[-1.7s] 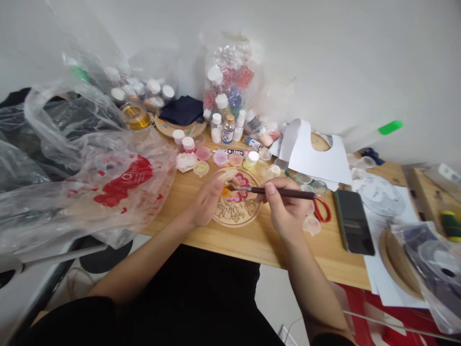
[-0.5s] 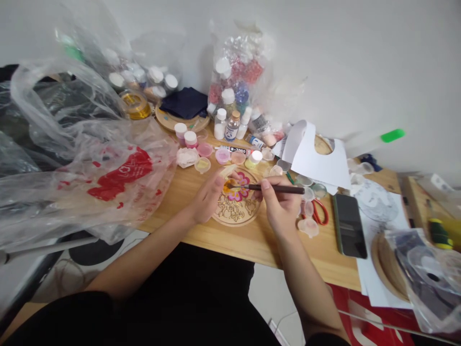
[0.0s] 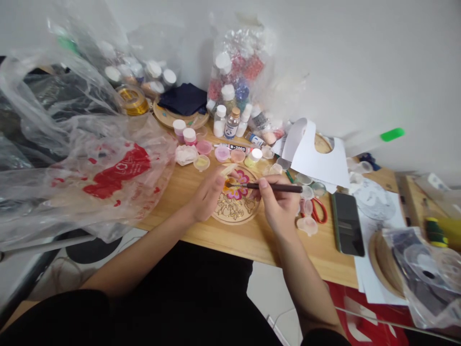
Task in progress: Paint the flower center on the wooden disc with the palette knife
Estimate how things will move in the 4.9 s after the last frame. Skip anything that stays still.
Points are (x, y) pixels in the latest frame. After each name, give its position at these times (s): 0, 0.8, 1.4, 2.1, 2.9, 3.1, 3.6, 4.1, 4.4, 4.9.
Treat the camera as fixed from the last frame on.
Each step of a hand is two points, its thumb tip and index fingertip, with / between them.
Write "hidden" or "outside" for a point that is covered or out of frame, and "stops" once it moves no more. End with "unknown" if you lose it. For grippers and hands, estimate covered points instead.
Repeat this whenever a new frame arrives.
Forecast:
thin wooden stick: (226, 170) (226, 171) (225, 170) (222, 166) (217, 165) (217, 164) (218, 165) stops
left hand: (222, 175)/(239, 181) (222, 175)/(240, 180) (221, 174)/(239, 179) (214, 163)/(240, 182) (214, 166)/(234, 178) (212, 165)/(232, 177) (212, 167)/(233, 177) (218, 171)/(236, 178) stops
right hand: (261, 179)/(258, 185) (262, 178)/(259, 185) (267, 172)/(263, 181) (275, 175)/(271, 183) (272, 178)/(266, 183) (272, 177)/(264, 182) (264, 180)/(259, 185) (258, 183)/(255, 186) (260, 179)/(257, 185) (271, 173)/(264, 181)

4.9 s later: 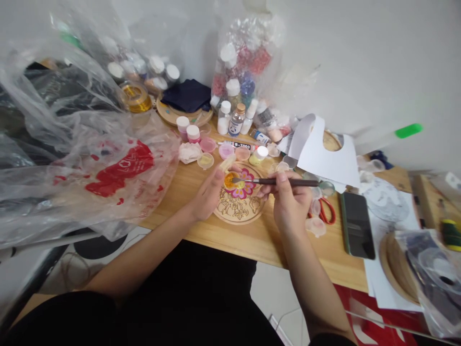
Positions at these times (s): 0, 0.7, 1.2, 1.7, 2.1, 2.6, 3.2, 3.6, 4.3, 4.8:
dark-handled palette knife: (277, 182) (272, 184) stops
small cup of orange paint: (230, 181) (183, 207) stops
thin wooden stick: (225, 164) (174, 195) (180, 193) stops
left hand: (222, 168)/(241, 177) (165, 200)/(196, 202) (171, 197)/(198, 202) (166, 199)/(198, 203) (165, 200)/(198, 204) (167, 198)/(196, 204) stops
right hand: (279, 171)/(271, 179) (267, 171)/(265, 184) (262, 177)/(260, 185) (261, 179)/(259, 187) (264, 178)/(260, 187) (262, 178)/(259, 186) (263, 178)/(260, 187) (263, 177)/(260, 186) stops

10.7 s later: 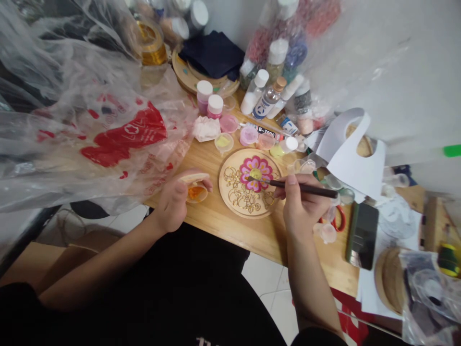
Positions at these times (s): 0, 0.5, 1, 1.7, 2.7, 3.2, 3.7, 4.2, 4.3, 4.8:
dark-handled palette knife: (292, 186) (294, 186) (297, 186) (295, 186) (293, 186) (295, 186) (306, 187) (298, 213) (296, 214) (303, 204)
small cup of orange paint: (197, 193) (196, 193) (196, 193) (195, 192) (196, 192) (196, 192) (196, 189) (234, 196) (236, 196) (245, 197)
thin wooden stick: (194, 178) (194, 177) (193, 177) (193, 177) (194, 177) (194, 178) (192, 170) (235, 174) (239, 174) (246, 176)
right hand: (287, 175)/(281, 185) (291, 173)/(283, 185) (294, 173)/(286, 184) (291, 174)/(283, 185) (289, 175)/(282, 186) (290, 174)/(283, 185) (312, 173)/(300, 184) (289, 206)/(282, 206) (282, 206)/(275, 207) (302, 193)/(288, 200)

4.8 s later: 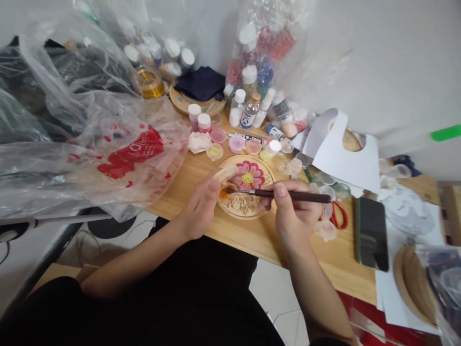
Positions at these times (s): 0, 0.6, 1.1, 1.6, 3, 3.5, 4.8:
dark-handled palette knife: (279, 194) (291, 185) (278, 183) (277, 184) (277, 185) (278, 184) (281, 183)
small cup of orange paint: (226, 191) (184, 202) stops
thin wooden stick: (225, 174) (179, 189) (187, 199) stops
left hand: (217, 178)/(248, 183) (168, 195)/(201, 193) (179, 204)/(204, 201) stops
right hand: (276, 184)/(269, 193) (290, 172)/(285, 184) (274, 171)/(270, 182) (271, 174)/(268, 184) (271, 176)/(268, 186) (272, 175)/(267, 185) (277, 172)/(271, 182)

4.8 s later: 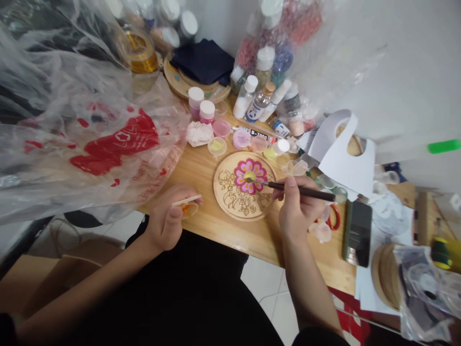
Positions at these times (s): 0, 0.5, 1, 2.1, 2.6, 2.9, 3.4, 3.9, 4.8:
dark-handled palette knife: (290, 188) (289, 188) (289, 188) (287, 187) (288, 188) (290, 188) (288, 188) (307, 189) (307, 194)
small cup of orange paint: (189, 209) (188, 208) (189, 208) (189, 209) (189, 208) (189, 209) (189, 209) (209, 193) (252, 190)
thin wooden stick: (187, 200) (187, 199) (187, 200) (187, 200) (187, 199) (187, 200) (187, 199) (201, 172) (248, 169)
left hand: (177, 210)/(205, 205) (176, 209)/(205, 205) (177, 210)/(205, 205) (177, 210)/(204, 205) (177, 210)/(204, 204) (177, 211)/(204, 205) (177, 209)/(204, 205) (184, 182)/(221, 182) (242, 178)/(262, 174)
right hand: (288, 177)/(278, 186) (287, 176)/(278, 187) (287, 176)/(278, 186) (285, 177)/(276, 184) (282, 178)/(275, 184) (287, 177)/(279, 186) (287, 176)/(278, 185) (326, 172)/(306, 186) (315, 180)/(296, 191)

